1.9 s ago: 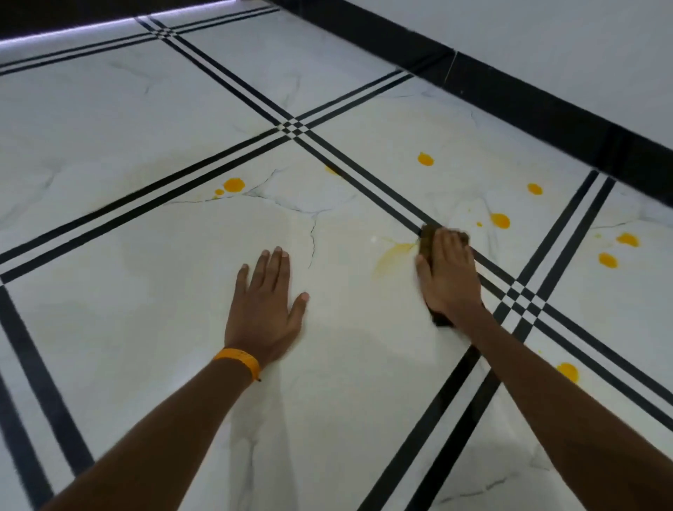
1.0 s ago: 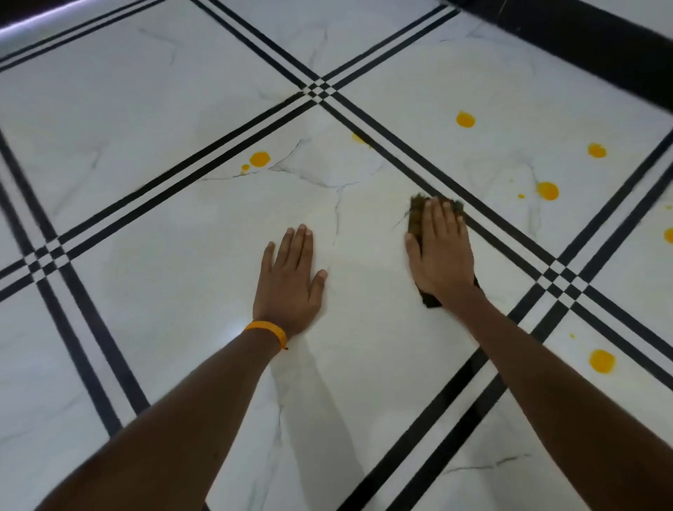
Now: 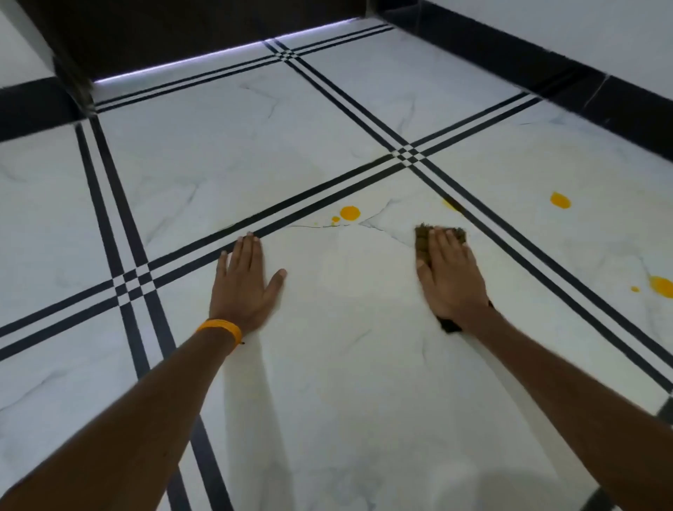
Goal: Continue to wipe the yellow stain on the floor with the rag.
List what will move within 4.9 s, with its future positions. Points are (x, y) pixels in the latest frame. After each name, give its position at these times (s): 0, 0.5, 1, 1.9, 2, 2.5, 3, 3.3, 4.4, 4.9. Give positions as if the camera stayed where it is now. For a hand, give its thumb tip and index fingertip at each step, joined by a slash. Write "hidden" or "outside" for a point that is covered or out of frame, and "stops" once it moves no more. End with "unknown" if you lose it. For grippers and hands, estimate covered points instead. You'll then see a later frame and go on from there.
brown and black striped rag: (446, 272) (374, 192) (336, 195) (405, 240) (390, 291) (504, 340) (557, 378) (531, 343) outside outside
left hand: (280, 270)/(254, 239) (279, 268)/(253, 236) (278, 268)/(254, 238) (278, 269)/(253, 240) (279, 270)/(254, 241) (415, 287)/(401, 254) (436, 287)/(425, 253) (433, 288)/(423, 254) (500, 304)/(485, 264) (515, 298)/(503, 261)
right hand: (423, 264)/(436, 238) (356, 183)/(374, 166) (314, 185)/(327, 165) (380, 234)/(391, 213) (373, 286)/(375, 255) (477, 319)/(482, 284) (524, 358)/(532, 319) (507, 327)/(518, 295) outside outside

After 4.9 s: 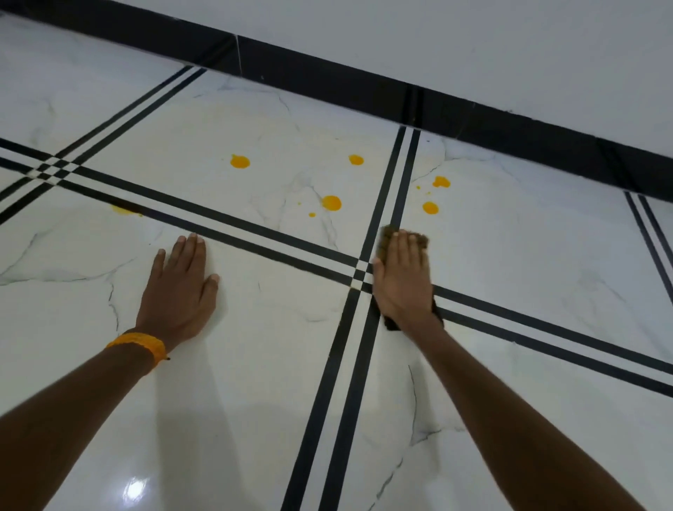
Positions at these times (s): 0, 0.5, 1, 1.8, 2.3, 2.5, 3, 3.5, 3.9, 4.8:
brown and black striped rag: (405, 276) (349, 212) (327, 204) (438, 233) (439, 210) (405, 202) (419, 204) (407, 183) (383, 189) (328, 210)
left hand: (212, 275)/(195, 244) (206, 251)/(181, 224) (206, 249)/(183, 224) (256, 227)/(226, 206) (262, 221)/(238, 199) (263, 220)/(239, 199) (265, 220)/(241, 200) (263, 219)/(241, 197) (261, 217)/(240, 196) (215, 235)/(192, 215)
right hand: (385, 255)/(403, 235) (330, 199)/(345, 182) (304, 189)/(320, 175) (421, 212)/(437, 201) (422, 194)/(441, 185) (390, 186)/(406, 171) (400, 187)/(411, 172) (390, 167)/(407, 155) (364, 172)/(373, 157) (307, 199)/(318, 179)

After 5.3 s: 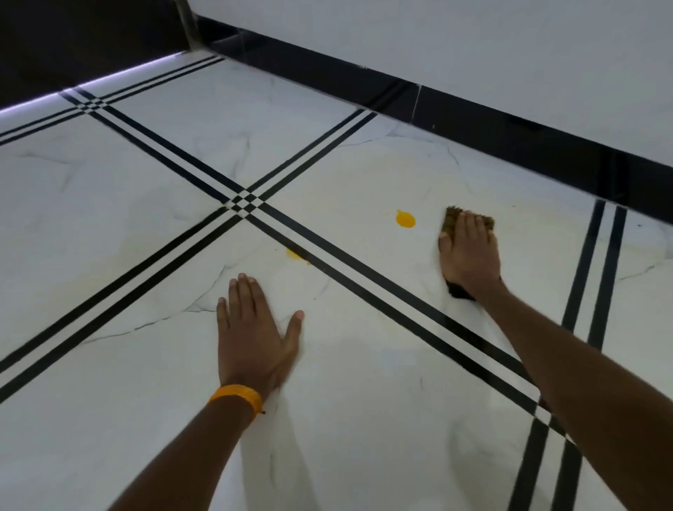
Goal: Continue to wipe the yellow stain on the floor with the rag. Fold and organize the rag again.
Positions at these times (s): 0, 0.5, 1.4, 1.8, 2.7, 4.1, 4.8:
brown and black striped rag: (467, 250) (410, 271) (372, 317) (296, 289) (295, 364) (381, 469) (351, 451)
left hand: (296, 312)/(248, 278) (294, 310)/(248, 277) (248, 320)/(216, 284) (198, 340)/(167, 300) (197, 337)/(167, 296) (301, 411)/(308, 379) (375, 407)/(368, 387)
right hand: (444, 236)/(463, 220) (383, 255)/(383, 233) (341, 301)/(348, 267) (267, 276)/(274, 246) (258, 357)/(265, 312) (388, 417)/(388, 417) (370, 397)/(386, 367)

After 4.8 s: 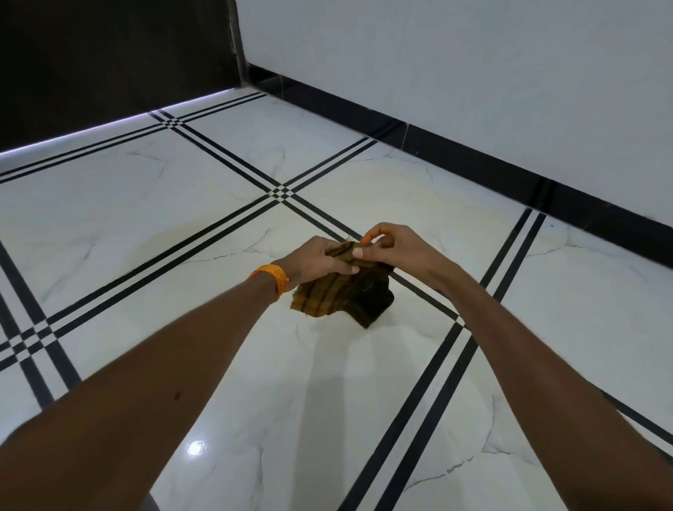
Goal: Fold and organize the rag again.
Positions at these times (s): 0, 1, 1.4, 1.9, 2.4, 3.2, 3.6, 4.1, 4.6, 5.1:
brown and black striped rag: (345, 288) (381, 242) (364, 250) (393, 261) (374, 252) (362, 248) (351, 260) (362, 240) (364, 232) (362, 240)
left hand: (357, 267)/(355, 265) (370, 207)/(359, 219) (354, 225)/(346, 210) (376, 216)/(385, 215) (378, 223)/(367, 228) (364, 189)/(378, 204) (362, 214)/(365, 219) (335, 209)/(341, 210) (337, 207)/(304, 187) (330, 211)/(329, 199)
right hand: (354, 254)/(363, 251) (403, 234)/(412, 237) (410, 213)/(398, 206) (378, 220)/(367, 219) (395, 224)/(395, 222) (407, 217)/(373, 244) (374, 222)/(355, 225) (391, 218)/(381, 209) (407, 220)/(403, 197) (411, 220)/(411, 214)

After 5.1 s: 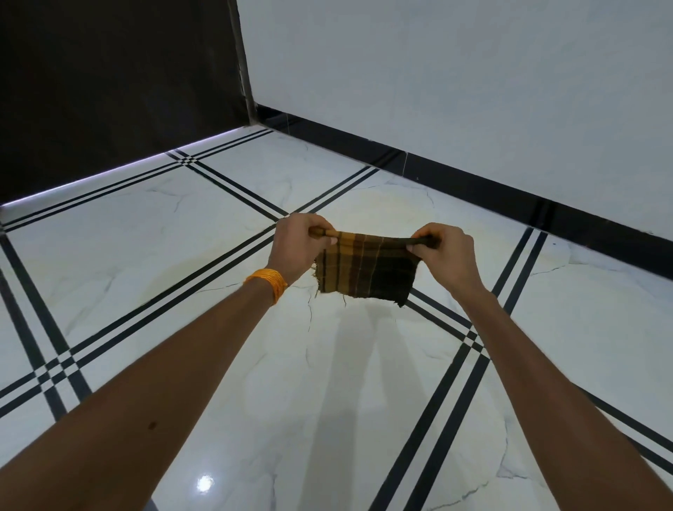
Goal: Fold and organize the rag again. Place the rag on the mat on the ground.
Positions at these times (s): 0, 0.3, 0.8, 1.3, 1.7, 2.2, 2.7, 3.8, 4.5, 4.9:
brown and black striped rag: (366, 266) (372, 242) (363, 264) (368, 262) (366, 268) (388, 266) (377, 259) hidden hidden hidden
left hand: (335, 239)/(334, 228) (327, 213)/(330, 224) (344, 231)/(332, 222) (327, 236)/(337, 231) (339, 256)/(341, 250) (372, 285)/(377, 258) (387, 247)/(383, 237) unknown
right hand: (411, 245)/(411, 240) (419, 221)/(413, 223) (401, 257)/(397, 254) (397, 264)/(393, 245) (405, 254)/(403, 250) (371, 239)/(368, 233) (393, 219)/(392, 240) unknown

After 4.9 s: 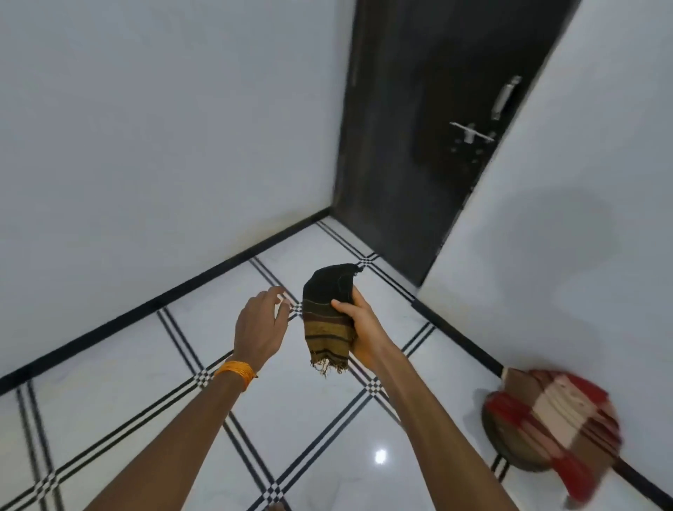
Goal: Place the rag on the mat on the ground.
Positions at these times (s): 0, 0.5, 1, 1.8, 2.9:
brown and black striped rag: (329, 316) (520, 337) (634, 388) (581, 413) (565, 416)
left hand: (291, 299)/(287, 290) (486, 294)/(482, 284) (591, 336)/(588, 324) (548, 377)/(547, 368) (562, 387)/(559, 379)
right hand: (338, 305)/(337, 285) (521, 328)/(527, 315) (637, 380)/(644, 375) (582, 405)/(581, 406) (559, 425)/(564, 436)

